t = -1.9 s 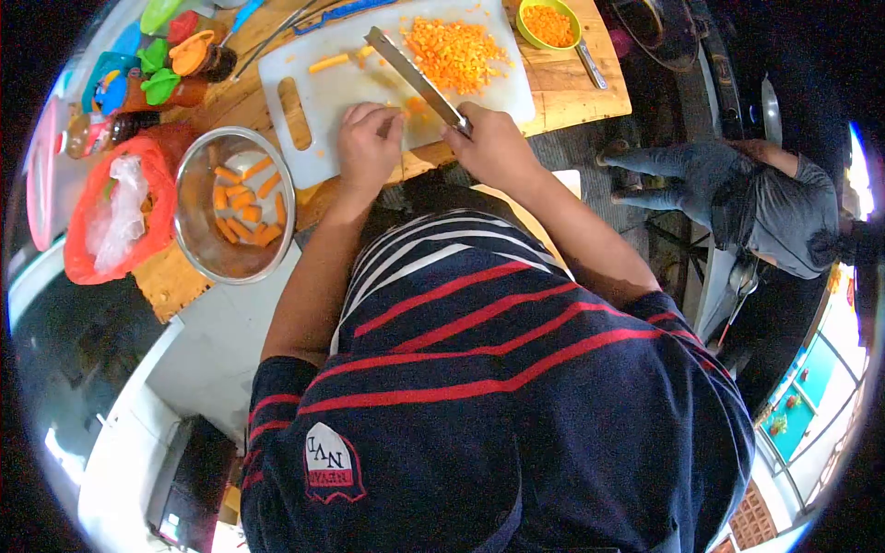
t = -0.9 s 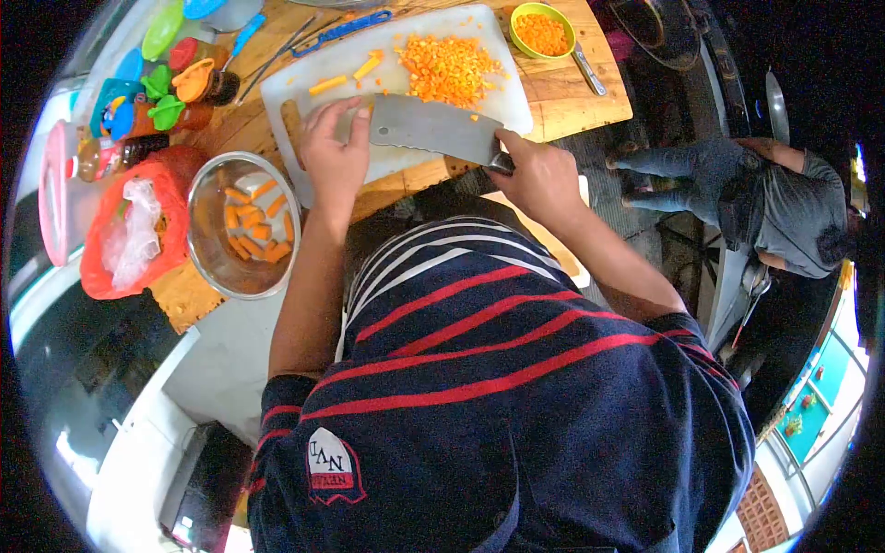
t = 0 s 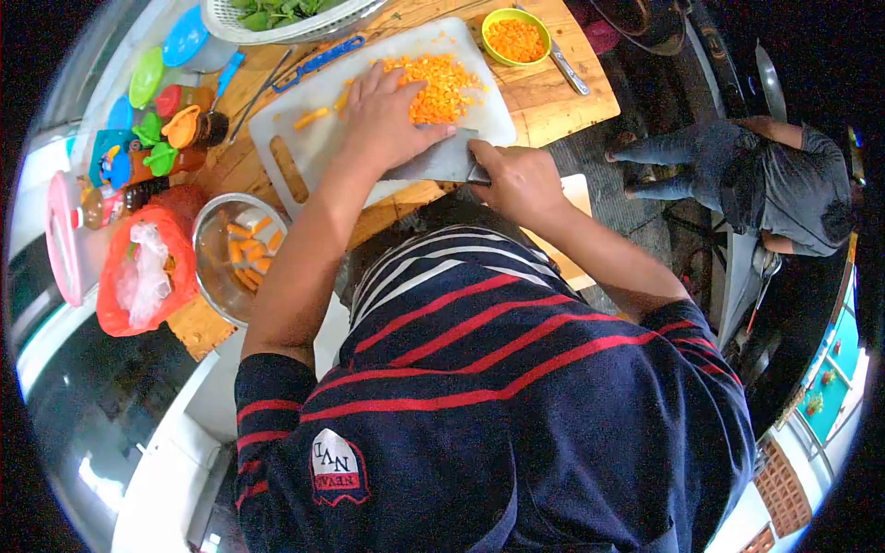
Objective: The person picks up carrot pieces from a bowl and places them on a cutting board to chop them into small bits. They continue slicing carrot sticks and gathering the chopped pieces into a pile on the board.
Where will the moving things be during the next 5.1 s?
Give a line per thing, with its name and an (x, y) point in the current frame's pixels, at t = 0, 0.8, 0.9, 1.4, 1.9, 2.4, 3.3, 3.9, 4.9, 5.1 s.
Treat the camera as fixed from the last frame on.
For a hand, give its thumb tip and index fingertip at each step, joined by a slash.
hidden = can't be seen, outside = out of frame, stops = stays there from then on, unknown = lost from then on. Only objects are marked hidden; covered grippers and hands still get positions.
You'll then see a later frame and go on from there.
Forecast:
steel cleaver: (445, 158) (456, 121) (455, 123) (440, 159) (442, 162) (421, 155) (394, 163) (392, 162) (420, 163) (416, 166)
thin carrot stick: hidden (353, 138) (353, 138) (354, 140) (317, 114) (321, 122) stops
thick carrot chunk: hidden hidden hidden hidden hidden hidden hidden (231, 261) (360, 155) (359, 164)
left hand: (441, 122)/(421, 80) (309, 125)/(302, 115) (302, 120)/(296, 109) (345, 141)/(348, 135) (312, 117)/(311, 103) (191, 226)/(185, 218) (258, 258)/(252, 245) (242, 264)/(223, 254) (371, 157)/(356, 137) (369, 166)/(355, 149)
right hand: (471, 182)/(484, 153) (482, 162)/(491, 147) (481, 163)/(490, 147) (470, 199)/(474, 178) (467, 201)/(477, 184) (453, 195)/(454, 179) (423, 196)/(431, 184) (424, 196)/(431, 183) (445, 198)/(451, 185) (442, 196)/(451, 184)

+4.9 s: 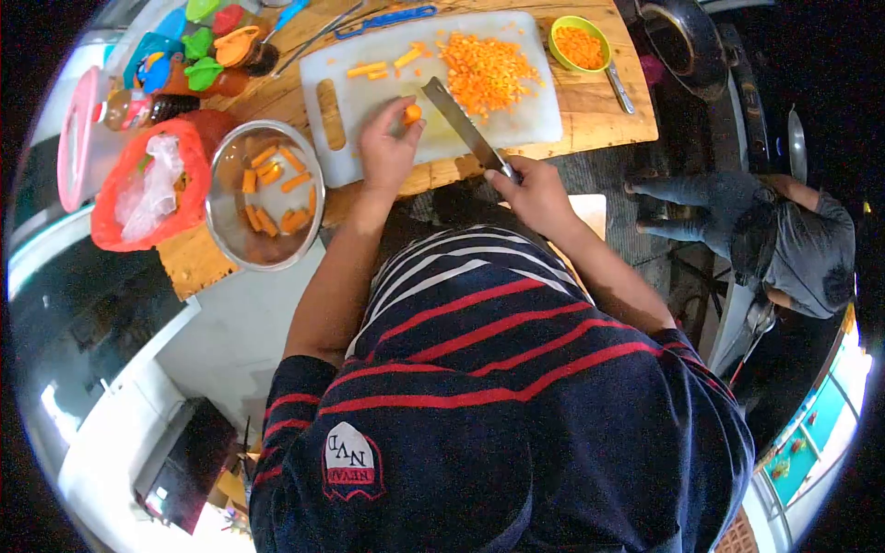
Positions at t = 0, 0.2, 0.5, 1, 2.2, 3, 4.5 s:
steel cleaver: (472, 134) (467, 136) (468, 129) (483, 116) (497, 91) (469, 124) (440, 129)
left hand: (422, 119)/(413, 96) (417, 127)/(409, 107) (410, 129)/(398, 111) (414, 128)/(404, 113) (467, 147)/(480, 95) (406, 134)/(395, 114) (416, 127)/(410, 117)
right hand: (490, 173)/(496, 164) (487, 170)/(497, 162) (492, 164)/(501, 158) (502, 148)/(511, 145) (497, 112)/(495, 118) (494, 157)/(498, 149) (468, 164)/(475, 155)

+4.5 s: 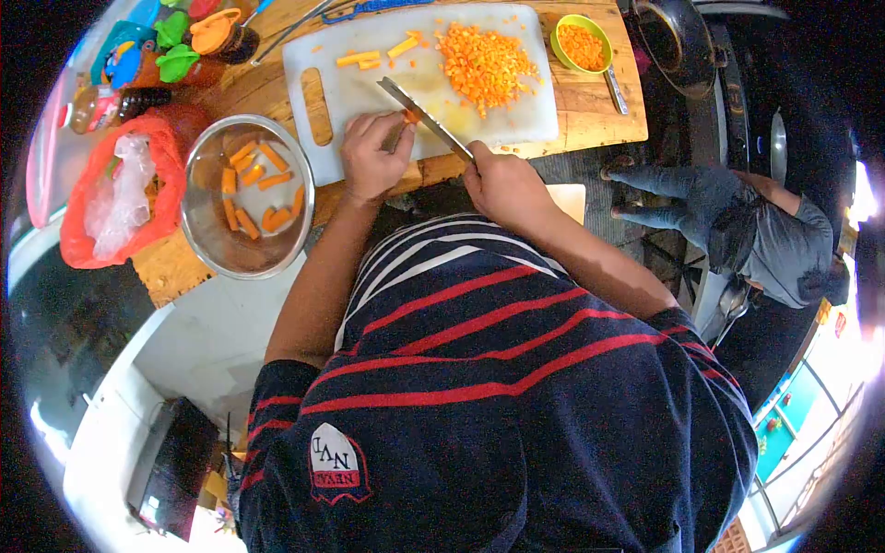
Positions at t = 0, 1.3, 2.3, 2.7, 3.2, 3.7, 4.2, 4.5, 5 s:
steel cleaver: (437, 127) (413, 102) (439, 122) (442, 125) (437, 126) (434, 124) (430, 124) (427, 123) (421, 103)
right hand: (467, 165)/(473, 155) (441, 136)/(450, 131) (467, 159)/(474, 158) (464, 159)/(473, 156) (462, 161)/(472, 158) (461, 160)/(470, 157) (463, 163)/(471, 159) (460, 163)/(466, 156) (442, 144)/(454, 136)

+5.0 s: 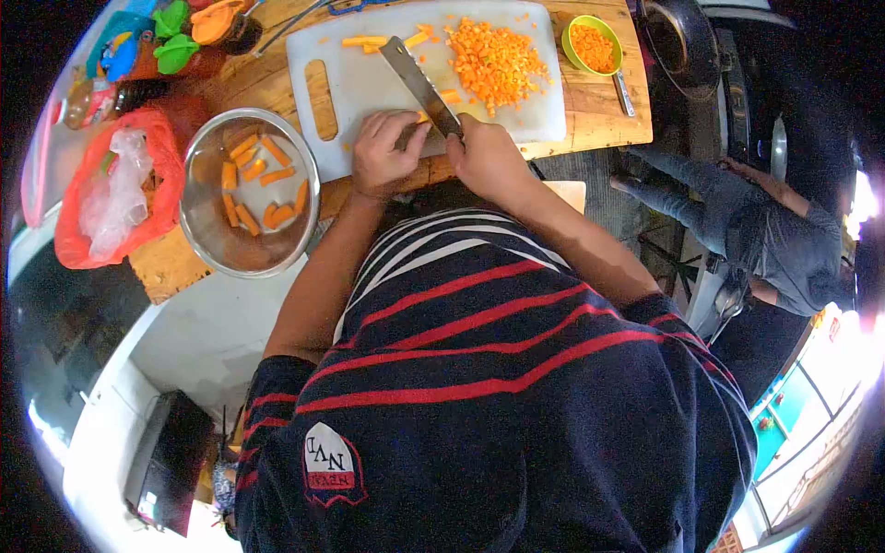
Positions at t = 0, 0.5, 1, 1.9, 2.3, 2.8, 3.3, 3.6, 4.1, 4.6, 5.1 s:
steel cleaver: (430, 100) (472, 121) (468, 131) (445, 131) (439, 128) (433, 124) (477, 103) (503, 124) (500, 132) (497, 135) (501, 139)
thick carrot chunk: (422, 118) (421, 118) (418, 115) (417, 120) (417, 120) (421, 119) (438, 115) (440, 115) (435, 125) stops
left hand: (426, 122)/(417, 114) (429, 120)/(413, 116) (425, 118)/(414, 110) (415, 119)/(413, 115) (415, 120)/(414, 118) (413, 122)/(414, 120) (408, 115)/(406, 104) (440, 119)/(437, 106) (438, 128)/(436, 114) (426, 124)/(436, 108) (425, 130)/(425, 114)
right hand: (451, 142)/(463, 134) (485, 159)/(491, 154) (486, 168)/(491, 163) (473, 165)/(481, 163) (472, 164)/(480, 161) (461, 160)/(470, 156) (491, 140)/(496, 137) (513, 159)/(514, 154) (512, 169)/(513, 162) (510, 174)/(512, 167) (514, 178)/(516, 171)

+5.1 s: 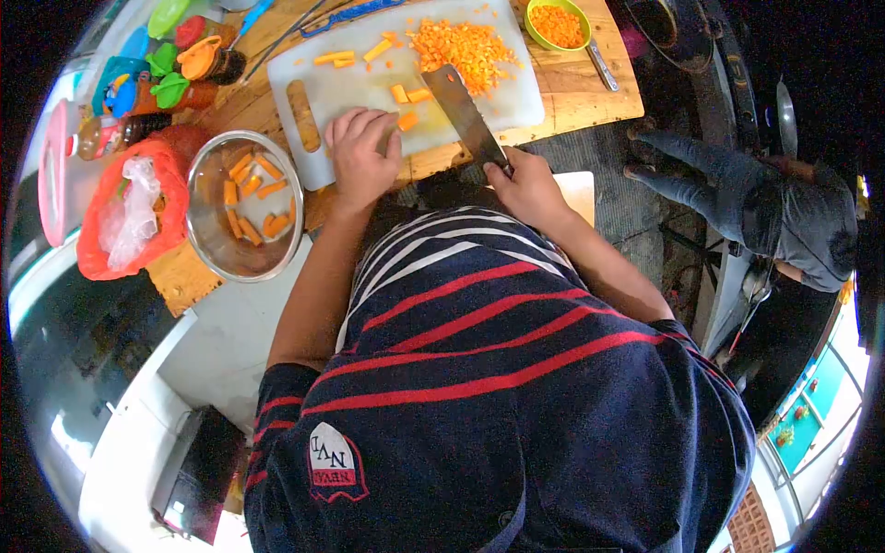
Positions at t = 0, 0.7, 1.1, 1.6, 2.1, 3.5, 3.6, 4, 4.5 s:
steel cleaver: (472, 129) (487, 126) (489, 137) (466, 149) (460, 134) (431, 131) (431, 131) (426, 130) (406, 108)
thick carrot chunk: (407, 122) (415, 120) (415, 120) (394, 134) (400, 134) (401, 121) stops
flat carrot slice: (419, 95) (413, 88) (393, 122) (374, 123) hidden hidden hidden hidden hidden
flat carrot slice: (400, 94) (400, 94) (400, 94) (400, 94) (402, 84) (417, 74) stops
left hand: (397, 131)/(394, 115) (416, 91)/(410, 79) (392, 124)/(386, 113) (392, 137)/(385, 132) (400, 135)/(397, 129) stops
right hand: (488, 164)/(492, 159) (498, 161)/(503, 158) (501, 169)/(508, 170) (496, 178)/(497, 174) (483, 166)/(483, 154) (457, 162)/(460, 152) (457, 161)/(459, 149) (451, 160)/(457, 153) (431, 137)/(440, 132)

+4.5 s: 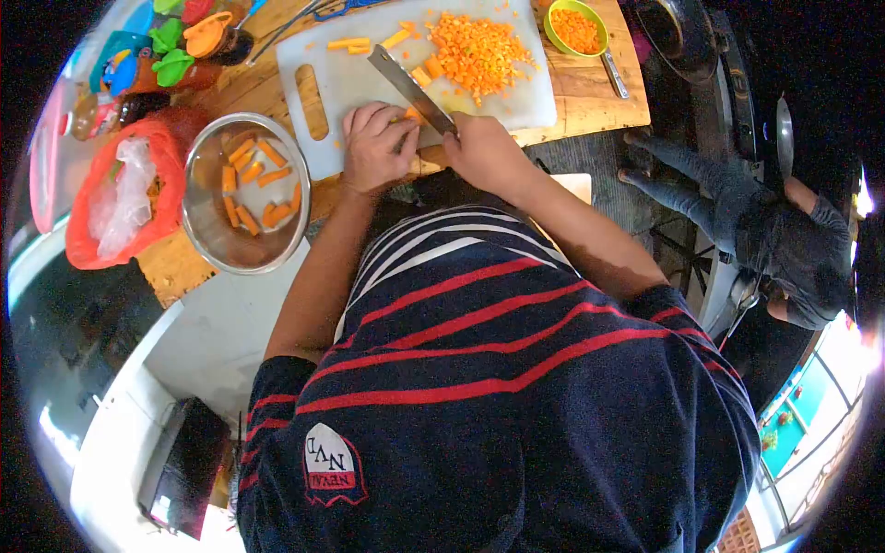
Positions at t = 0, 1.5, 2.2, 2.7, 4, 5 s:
steel cleaver: (422, 101) (422, 117) (416, 115) (416, 109) (399, 111) (437, 105)
right hand: (446, 132)/(454, 128) (451, 149)/(459, 146) (445, 147)/(454, 143) (440, 137)/(452, 135) (432, 145)/(439, 137) (453, 143)/(453, 139)

